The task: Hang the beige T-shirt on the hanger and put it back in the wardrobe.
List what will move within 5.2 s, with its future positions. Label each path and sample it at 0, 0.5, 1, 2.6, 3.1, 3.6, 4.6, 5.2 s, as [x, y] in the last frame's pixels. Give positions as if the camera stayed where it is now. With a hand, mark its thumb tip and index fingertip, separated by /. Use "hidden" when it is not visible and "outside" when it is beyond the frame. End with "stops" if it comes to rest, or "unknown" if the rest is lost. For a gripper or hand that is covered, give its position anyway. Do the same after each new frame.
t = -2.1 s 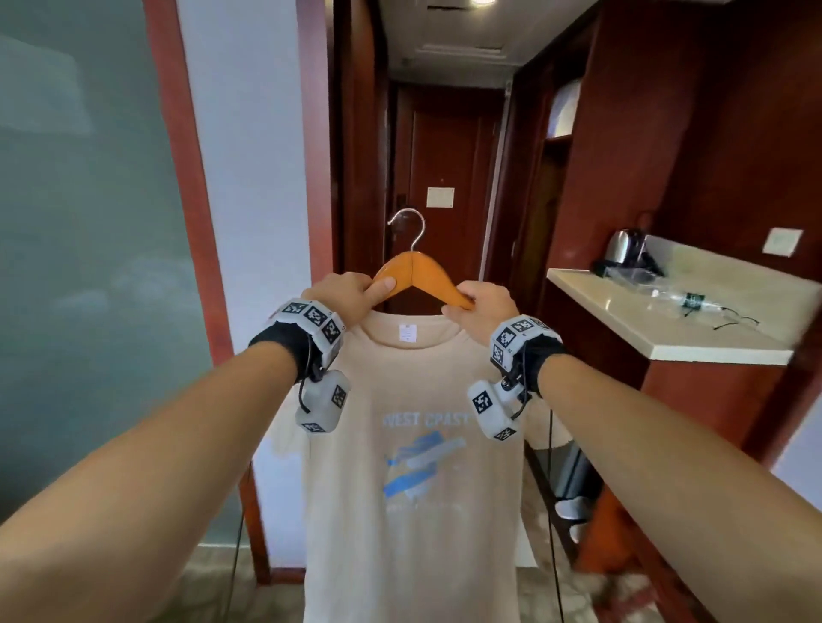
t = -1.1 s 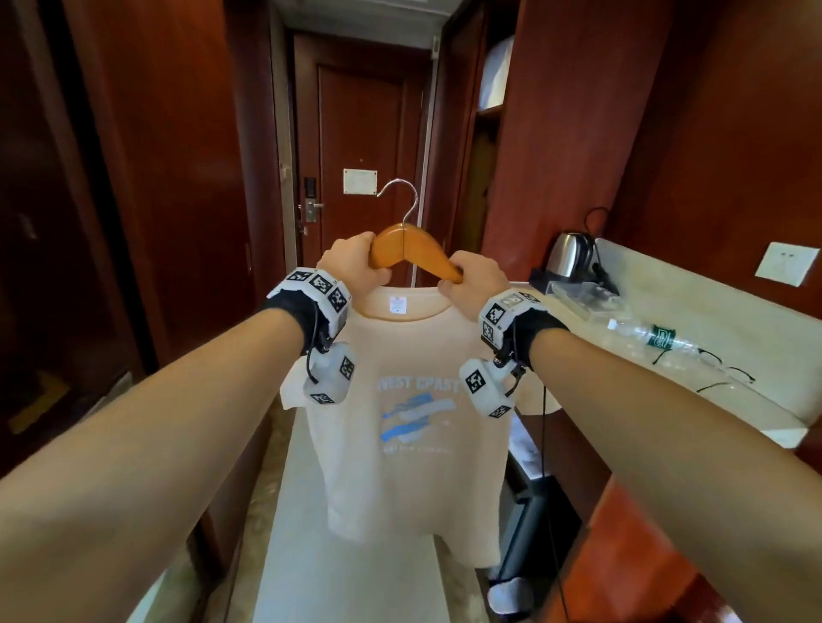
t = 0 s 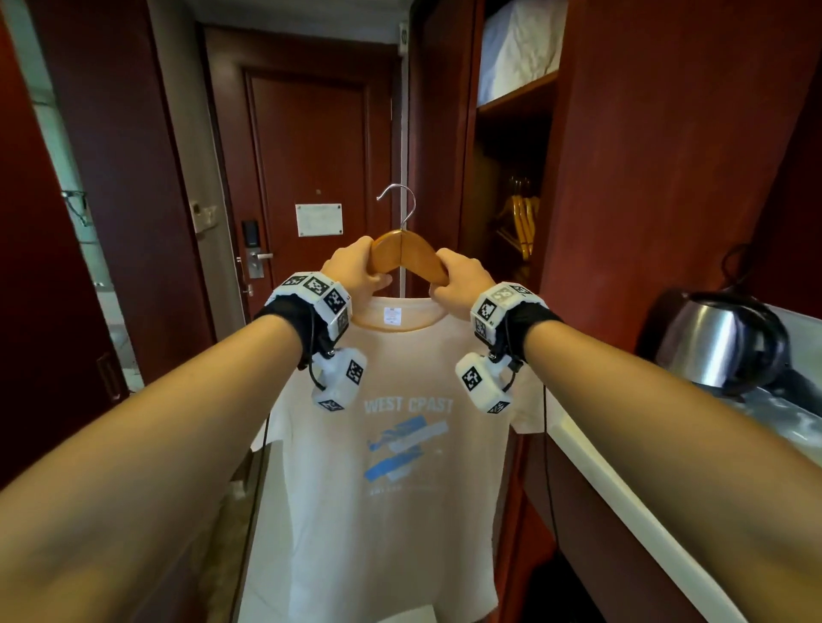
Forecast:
beige printed T-shirt: [396, 460] [405, 335] [413, 276] [519, 250] [530, 255] [521, 247] [497, 214] [496, 217]
wooden hanger: [403, 249] [404, 219] [449, 222] [609, 236] [614, 241] [605, 236] [570, 196] hidden
left hand: [391, 276]/[380, 261] [401, 237]/[393, 230] [443, 233]/[437, 233] [596, 218]/[596, 222] unknown
right hand: [430, 287]/[429, 278] [419, 239]/[422, 234] [458, 238]/[465, 233] [608, 246]/[620, 249] [617, 251]/[624, 252] [608, 247]/[617, 243] [576, 209]/[586, 204] [567, 209]/[574, 205]

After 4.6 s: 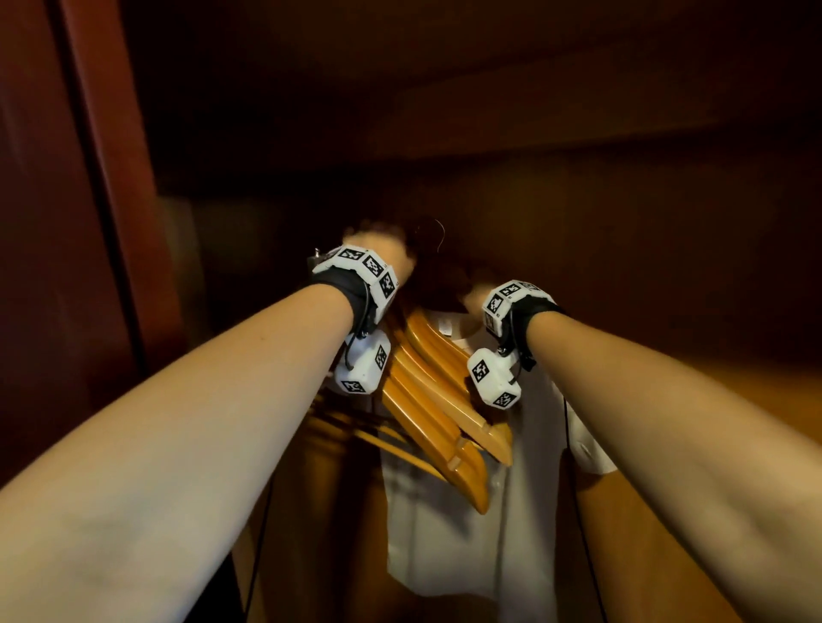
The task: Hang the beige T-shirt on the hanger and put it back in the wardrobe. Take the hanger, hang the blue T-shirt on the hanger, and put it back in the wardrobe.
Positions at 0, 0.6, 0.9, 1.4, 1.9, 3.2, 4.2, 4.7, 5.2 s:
beige printed T-shirt: [475, 495] [455, 495] [415, 501] [355, 486] [355, 486] [355, 486] [355, 486] [355, 486] hidden
wooden hanger: hidden hidden hidden hidden hidden [585, 279] outside hidden hidden
left hand: [407, 256]/[392, 241] [387, 295]/[371, 281] [387, 296]/[368, 281] [391, 294]/[375, 282] [388, 293]/[371, 282] [564, 294]/[530, 275] outside unknown
right hand: [472, 310]/[475, 294] [446, 309]/[444, 296] [454, 333]/[432, 277] [419, 300]/[429, 312] [410, 291]/[428, 305] [586, 298]/[616, 296] outside unknown

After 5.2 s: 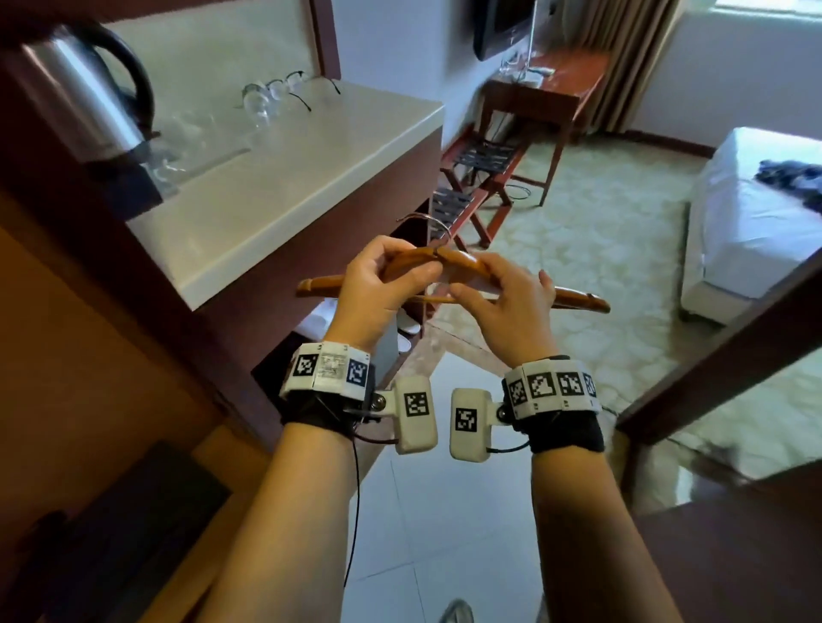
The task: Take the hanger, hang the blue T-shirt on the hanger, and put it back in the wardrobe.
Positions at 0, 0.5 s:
wooden hanger: [442, 261] [581, 187]
left hand: [425, 273]/[411, 260] [575, 189]/[563, 180]
right hand: [449, 281]/[458, 265] [587, 203]/[595, 198]

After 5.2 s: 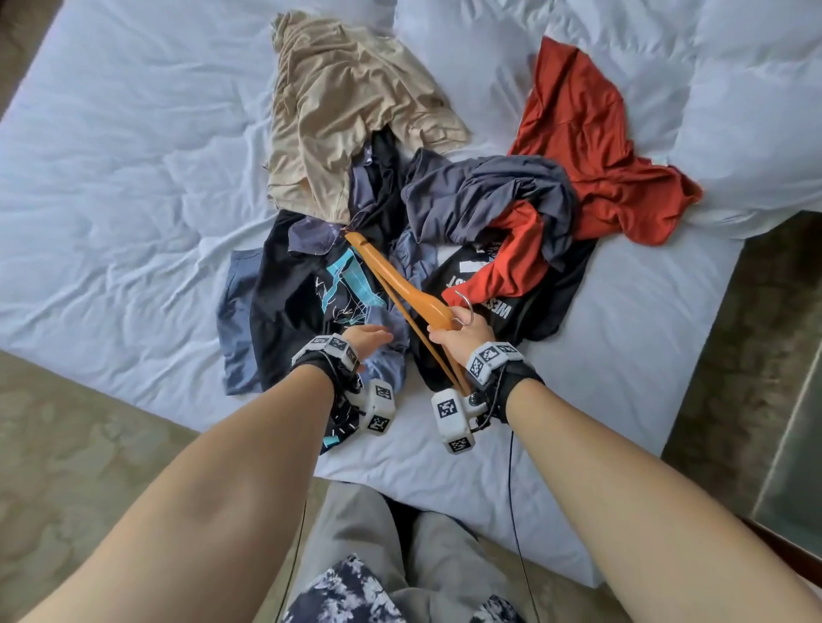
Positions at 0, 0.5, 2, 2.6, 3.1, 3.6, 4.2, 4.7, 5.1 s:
wooden hanger: [434, 312] [443, 315] [506, 221] hidden hidden hidden hidden hidden hidden
blue T-shirt: [388, 344] [396, 340] [531, 550] hidden hidden hidden hidden hidden hidden
left hand: [389, 338]/[389, 332] [394, 341]/[376, 334] [382, 221]/[428, 215] unknown
right hand: [432, 337]/[430, 324] [438, 336]/[438, 323] [454, 310]/[468, 199] outside unknown

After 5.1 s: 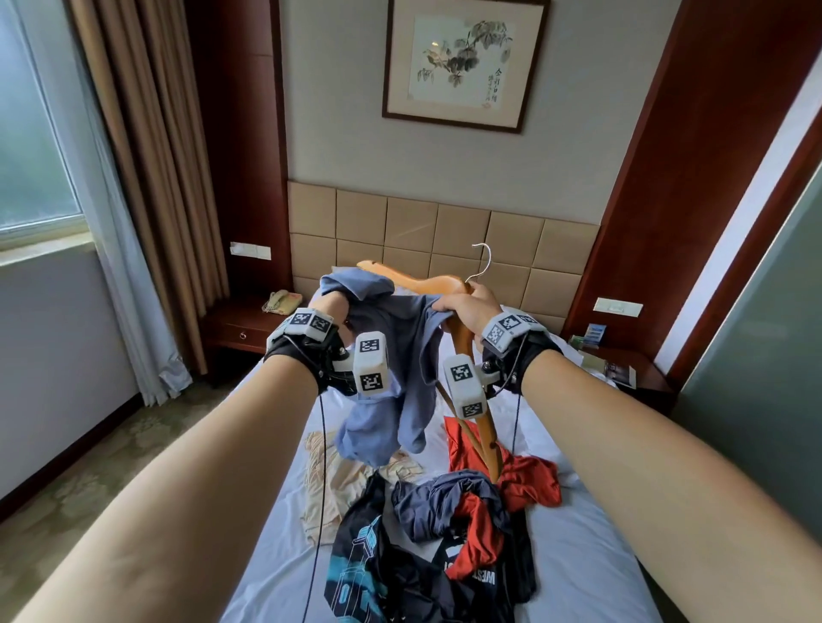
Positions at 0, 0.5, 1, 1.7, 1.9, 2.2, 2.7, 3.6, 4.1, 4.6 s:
wooden hanger: [448, 289] [446, 266] [463, 260] [472, 275] [469, 279] [452, 286] [470, 275] [460, 271] [501, 258] [522, 281]
blue T-shirt: [396, 372] [399, 412] [410, 384] [401, 424] [404, 433] [400, 427] [431, 408] [396, 424] [431, 400] [433, 415]
right hand: [432, 311]/[443, 299] [427, 282]/[441, 273] [446, 273]/[464, 269] [459, 290]/[470, 274] [438, 292]/[464, 268] [441, 313]/[447, 293] [462, 299]/[473, 282] [442, 291]/[465, 268] [484, 274]/[506, 261] [509, 301]/[529, 282]

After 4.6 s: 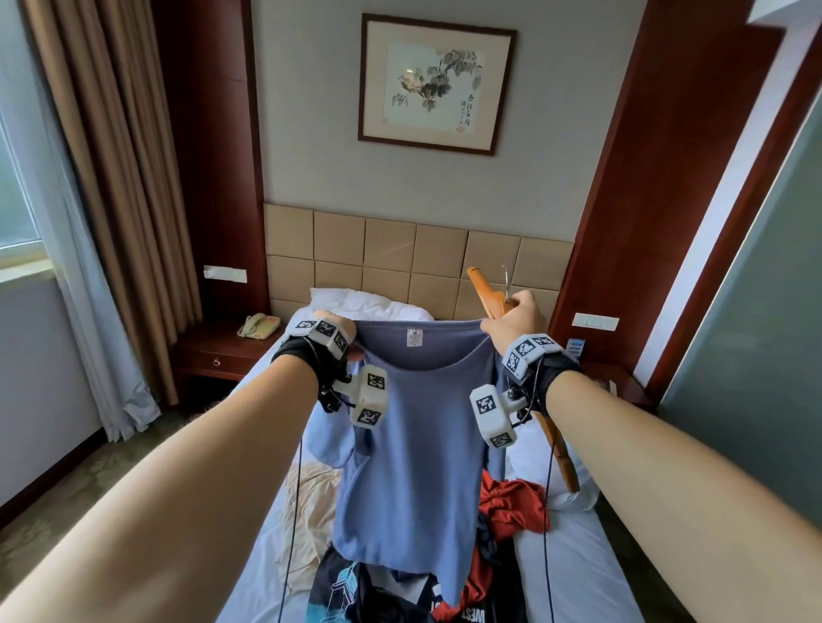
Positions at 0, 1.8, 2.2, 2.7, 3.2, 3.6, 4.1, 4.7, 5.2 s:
wooden hanger: [498, 306] [508, 342] [510, 349] [507, 345] [465, 334] [437, 327] [425, 331] [503, 372] [567, 386]
blue T-shirt: [411, 450] [348, 426] [364, 429] [348, 451] [359, 461] [348, 462] [353, 469] [460, 537] [534, 579]
left hand: [370, 334]/[362, 343] [360, 283]/[361, 289] [357, 272]/[361, 278] [356, 284]/[367, 291] [366, 314]/[371, 321] [374, 320]/[374, 326] [415, 313]/[406, 322] [526, 359]/[493, 382] [607, 386]/[561, 401]
right hand: [485, 326]/[505, 307] [504, 318]/[497, 351] [503, 324]/[499, 359] [500, 317]/[500, 349] [456, 296]/[467, 341] [416, 341]/[430, 329] [407, 354]/[417, 332] [493, 394]/[491, 378] [551, 418]/[553, 385]

